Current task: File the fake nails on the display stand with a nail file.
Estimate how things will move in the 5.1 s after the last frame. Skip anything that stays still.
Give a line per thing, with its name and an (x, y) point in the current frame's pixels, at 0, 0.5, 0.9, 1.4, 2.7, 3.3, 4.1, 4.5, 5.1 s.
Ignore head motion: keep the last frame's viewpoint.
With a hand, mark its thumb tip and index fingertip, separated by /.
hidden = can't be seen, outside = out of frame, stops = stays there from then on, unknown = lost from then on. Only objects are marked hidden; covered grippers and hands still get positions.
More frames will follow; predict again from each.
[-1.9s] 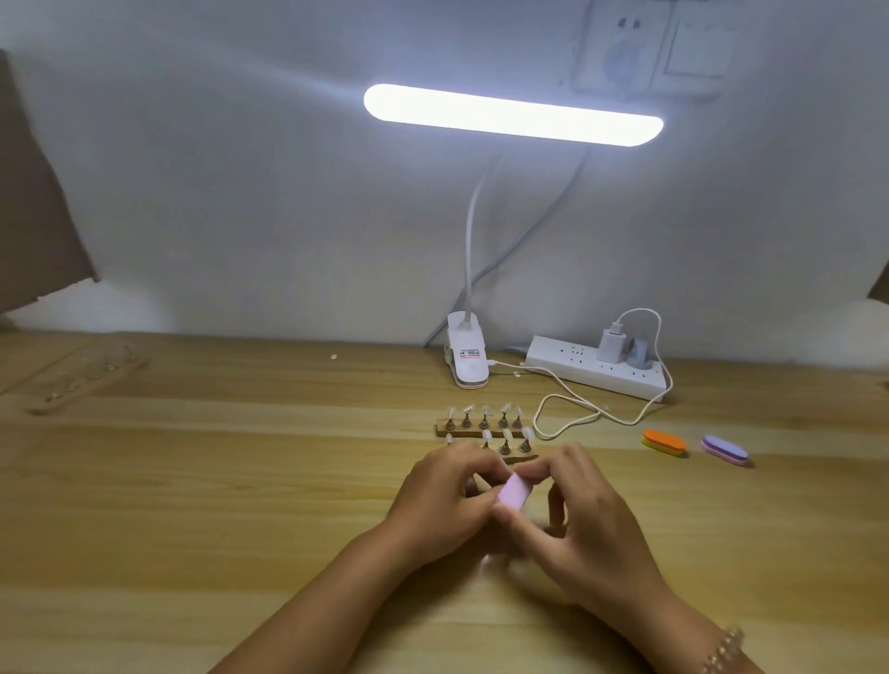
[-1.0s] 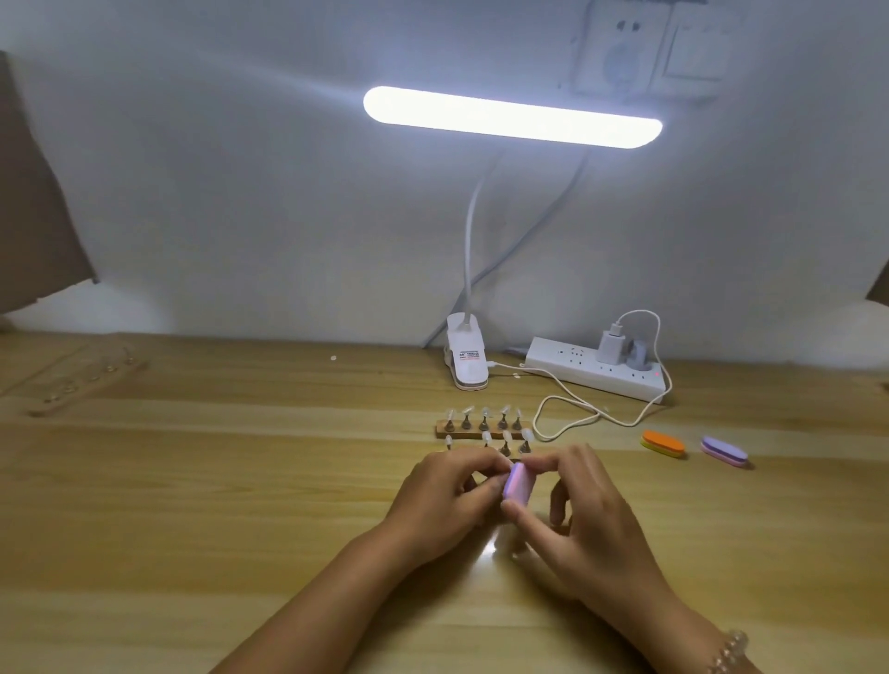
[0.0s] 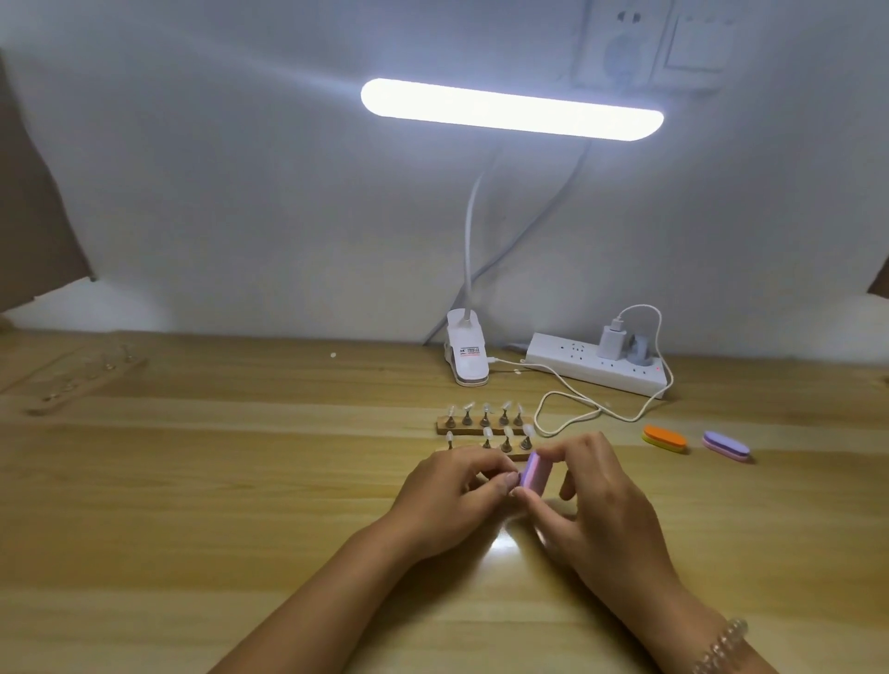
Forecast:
pink and purple nail buffer: (535, 474) (532, 474) (524, 473) (528, 476) (544, 465) (519, 485) (532, 473) (521, 484) (515, 491)
right hand: (517, 502)/(538, 468) (516, 500)/(533, 466) (530, 507)/(512, 450) (517, 500)/(528, 463) (530, 495)/(548, 460) (505, 505)/(517, 471) (517, 489)/(539, 467) (504, 508)/(531, 483) (496, 510)/(519, 488)

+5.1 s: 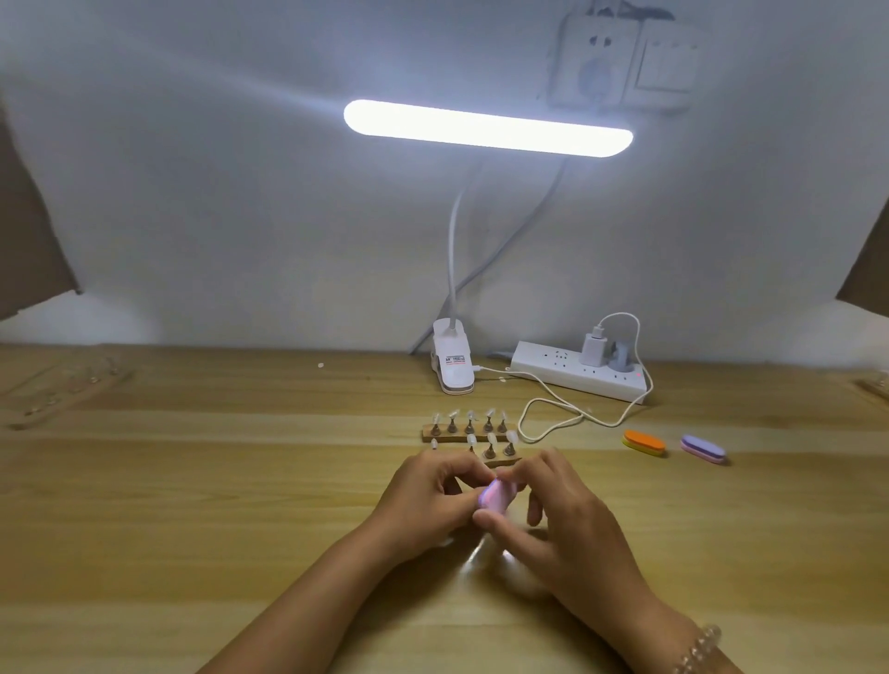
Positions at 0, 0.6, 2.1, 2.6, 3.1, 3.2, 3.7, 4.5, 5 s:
pink and purple nail buffer: (496, 496) (496, 494) (508, 495) (512, 486) (506, 488) (518, 475) (515, 477) (504, 485) (495, 501)
left hand: (499, 492)/(503, 493) (492, 490)/(506, 491) (494, 484)/(502, 490) (495, 487)/(501, 497) (483, 469)/(495, 479) (488, 476)/(496, 484) (494, 489)/(502, 489) (493, 487)/(502, 485) (488, 496)/(493, 494)
right hand: (477, 515)/(501, 493) (484, 511)/(487, 479) (492, 521)/(503, 483) (496, 510)/(498, 467) (493, 512)/(504, 474) (503, 500)/(517, 465) (498, 498)/(520, 474) (491, 503)/(507, 481) (480, 523)/(501, 494)

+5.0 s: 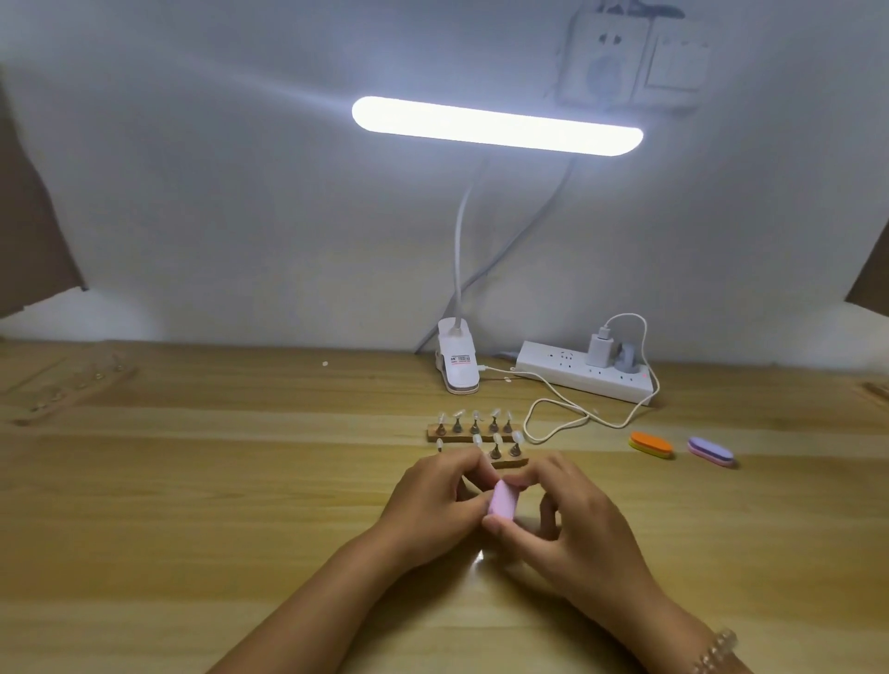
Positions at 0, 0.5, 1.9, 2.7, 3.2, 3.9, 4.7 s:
pink and purple nail buffer: (501, 502) (512, 484) (512, 482) (533, 465) (512, 477) (523, 481) (527, 470)
left hand: (494, 497)/(499, 494) (493, 492)/(497, 491) (498, 483)/(510, 489) (489, 470)/(499, 477) (500, 478)/(506, 483) (502, 488)/(513, 490) (502, 487)/(511, 486)
right hand: (486, 524)/(508, 495) (496, 503)/(515, 477) (495, 504)/(517, 477) (519, 483)/(534, 456) (498, 502)/(510, 464) (504, 505)/(526, 472) (505, 493)/(530, 466)

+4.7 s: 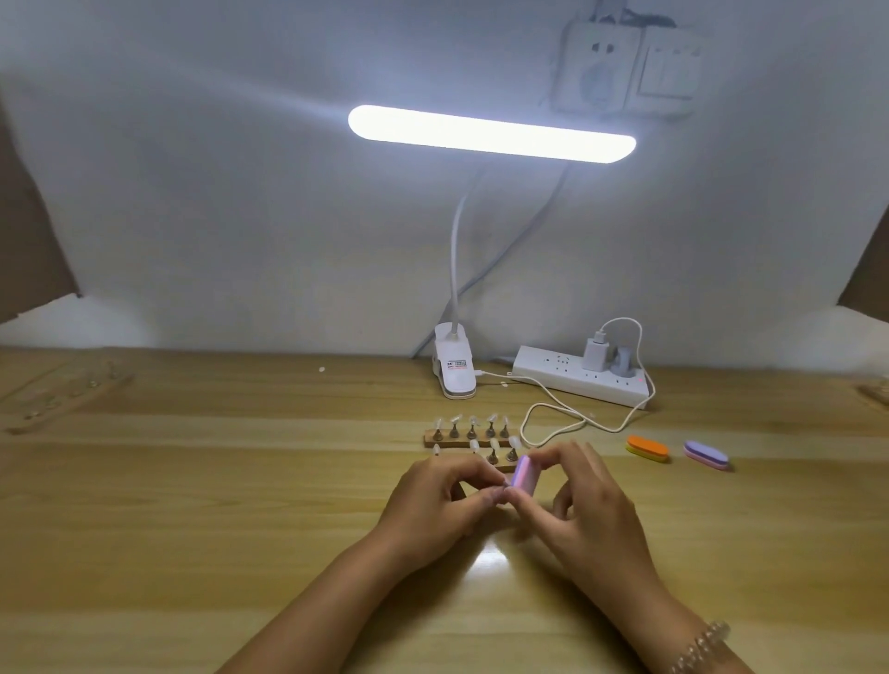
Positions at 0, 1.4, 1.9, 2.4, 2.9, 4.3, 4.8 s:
pink and purple nail buffer: (524, 475) (538, 471) (514, 481) (517, 494) (521, 482) (516, 481) (518, 496)
left hand: (499, 492)/(509, 492) (495, 479)/(505, 486) (501, 489)/(511, 494) (496, 493)/(515, 490) (495, 493)/(509, 490) (494, 484)/(506, 487) (490, 477)/(501, 485)
right hand: (502, 499)/(527, 471) (520, 480)/(544, 470) (496, 498)/(515, 476) (497, 523)/(520, 484) (502, 496)/(525, 477) (497, 500)/(514, 472) (505, 514)/(497, 465)

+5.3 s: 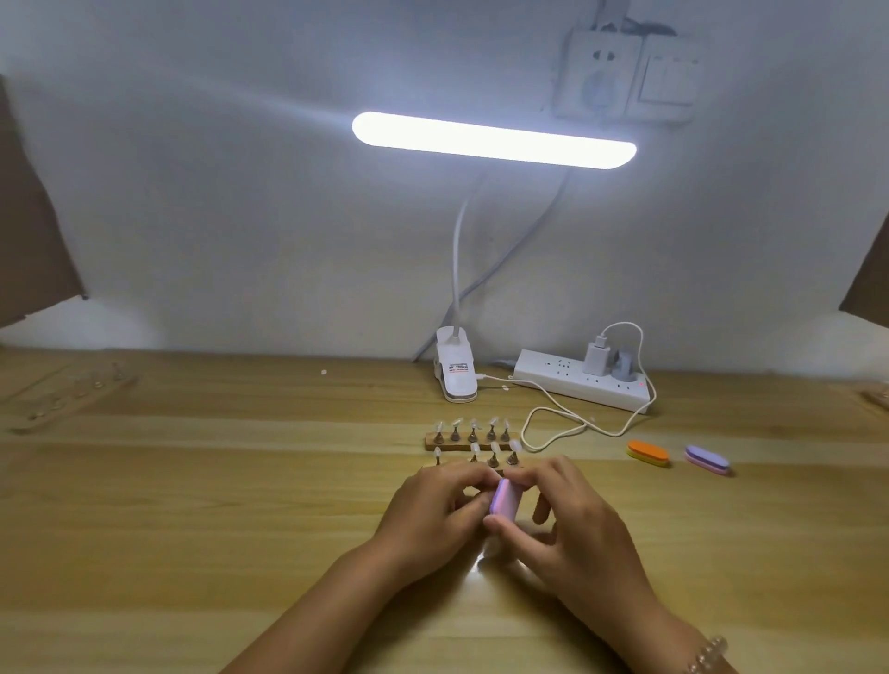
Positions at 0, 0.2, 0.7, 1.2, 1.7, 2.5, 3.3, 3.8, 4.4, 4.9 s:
pink and purple nail buffer: (504, 500) (517, 486) (524, 482) (516, 488) (506, 494) (510, 492) (514, 482) (511, 488) (516, 484) (508, 493)
fake nail on metal peg: (501, 481) (502, 482) (505, 486) (498, 479) hidden hidden (498, 480) (496, 481) (499, 480) (481, 458)
left hand: (496, 494)/(508, 493) (500, 495)/(507, 496) (499, 490)/(507, 496) (499, 488)/(513, 495) (497, 487)/(511, 494) (503, 512)/(510, 506) (502, 493)/(510, 498) (494, 487)/(506, 493) stops
right hand: (488, 524)/(503, 484) (499, 508)/(514, 475) (505, 496)/(520, 469) (496, 509)/(522, 482) (491, 516)/(512, 493) (491, 509)/(518, 490) (500, 498)/(510, 467) (495, 505)/(513, 478) (499, 499)/(514, 468) (490, 518)/(509, 478)

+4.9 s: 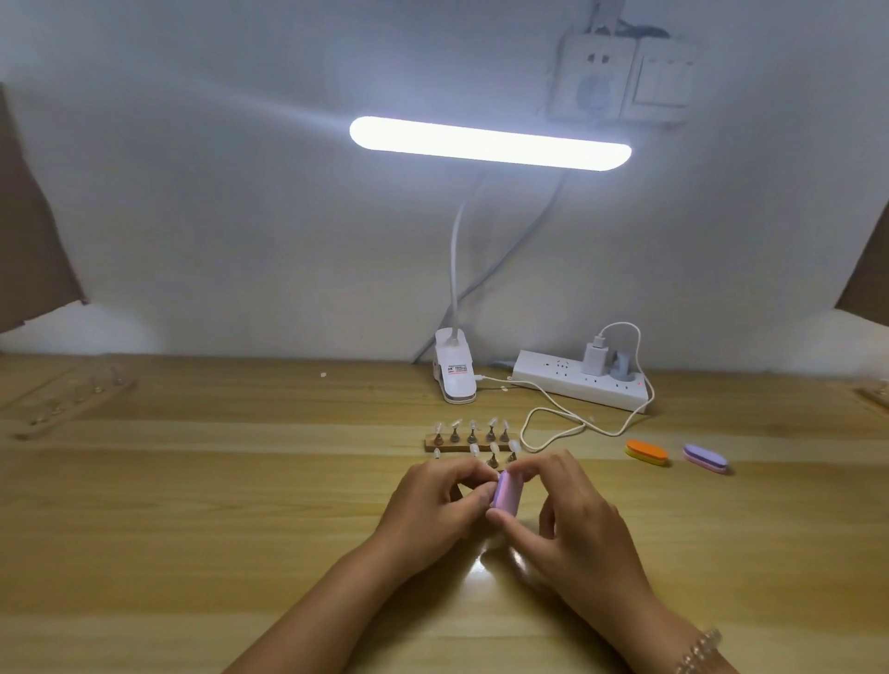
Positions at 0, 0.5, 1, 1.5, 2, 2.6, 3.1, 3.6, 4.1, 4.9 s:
pink and purple nail buffer: (507, 493) (521, 482) (504, 500) (502, 505) (500, 510) (502, 512) (501, 512) (502, 508) (509, 489) (507, 494)
fake nail on metal peg: (480, 458) (463, 437) (460, 445) (461, 458) stops
fake nail on metal peg: (436, 454) hidden hidden hidden hidden hidden (437, 451) (441, 451) (491, 482) (492, 487)
left hand: (492, 486)/(509, 490) (462, 445)/(466, 445) (455, 444)/(462, 440) (457, 452)/(464, 452) (458, 461)/(458, 459) (460, 465)/(457, 460) (443, 457)/(430, 459) (442, 455)/(439, 458) (487, 495)/(503, 495) (497, 497)/(509, 500)
right hand: (490, 519)/(508, 479) (501, 503)/(525, 477) (489, 519)/(509, 492) (485, 522)/(508, 498) (487, 530)/(507, 504) (486, 531)/(507, 505) (488, 533)/(506, 505) (488, 529)/(500, 491) (494, 511)/(513, 478) (489, 514)/(515, 491)

